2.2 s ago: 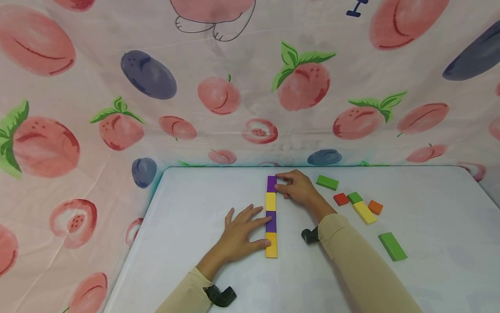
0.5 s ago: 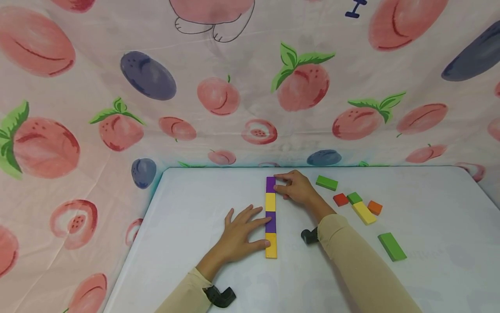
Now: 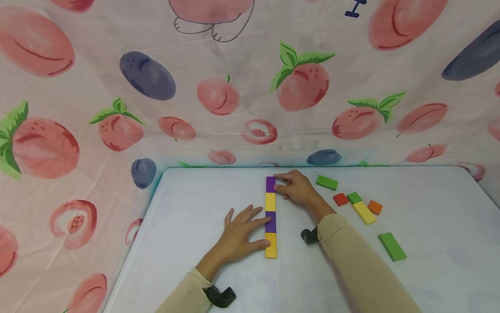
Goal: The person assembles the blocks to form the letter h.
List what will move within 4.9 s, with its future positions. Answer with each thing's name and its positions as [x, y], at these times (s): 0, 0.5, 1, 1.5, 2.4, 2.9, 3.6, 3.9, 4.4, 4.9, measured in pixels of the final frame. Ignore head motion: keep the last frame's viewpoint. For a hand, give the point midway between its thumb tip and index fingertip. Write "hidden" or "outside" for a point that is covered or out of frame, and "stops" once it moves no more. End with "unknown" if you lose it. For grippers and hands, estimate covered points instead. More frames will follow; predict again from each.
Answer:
green rectangular block: [392, 246] [392, 246] [392, 246] [392, 246] [391, 247] [394, 248] [344, 243] [335, 246] [328, 246] [326, 245]
right hand: [275, 182] [275, 182] [290, 191] [342, 202] [383, 241] [384, 242] [344, 234] [334, 238] [325, 237] [324, 235]

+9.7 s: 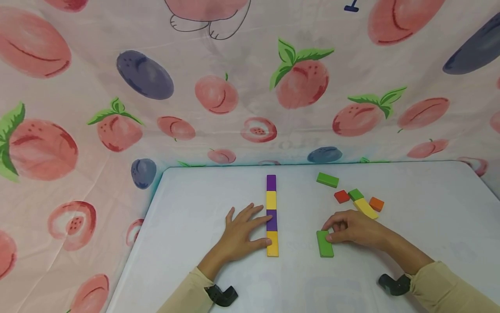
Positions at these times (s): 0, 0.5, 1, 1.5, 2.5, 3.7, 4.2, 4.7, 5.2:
yellow rectangular block: [366, 208] [366, 208] [366, 208] [366, 208] [364, 211] [362, 215] [353, 213] [335, 211] [325, 213]
right hand: [325, 234] [327, 229] [347, 208] [360, 202] [360, 207] [359, 212] [352, 210] [335, 205] [326, 207]

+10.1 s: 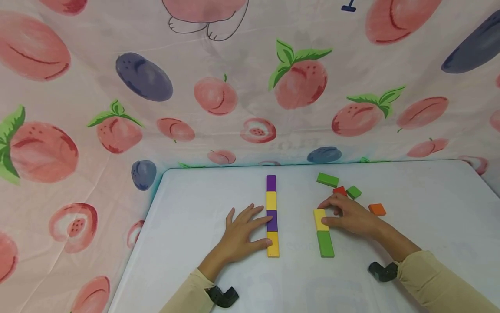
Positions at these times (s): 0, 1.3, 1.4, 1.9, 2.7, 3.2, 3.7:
green rectangular block: [327, 179] [327, 179] [327, 179] [327, 179] [326, 180] [326, 182] [314, 179]
right hand: [321, 215] [321, 215] [321, 215] [323, 207] [334, 180] [331, 185] [320, 181]

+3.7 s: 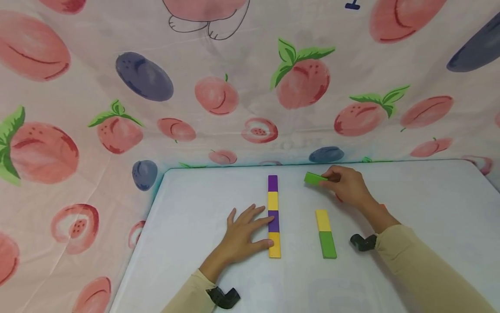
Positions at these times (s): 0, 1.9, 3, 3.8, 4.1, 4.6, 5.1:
green rectangular block: [316, 179] [291, 192] stops
right hand: [322, 182] [298, 189] stops

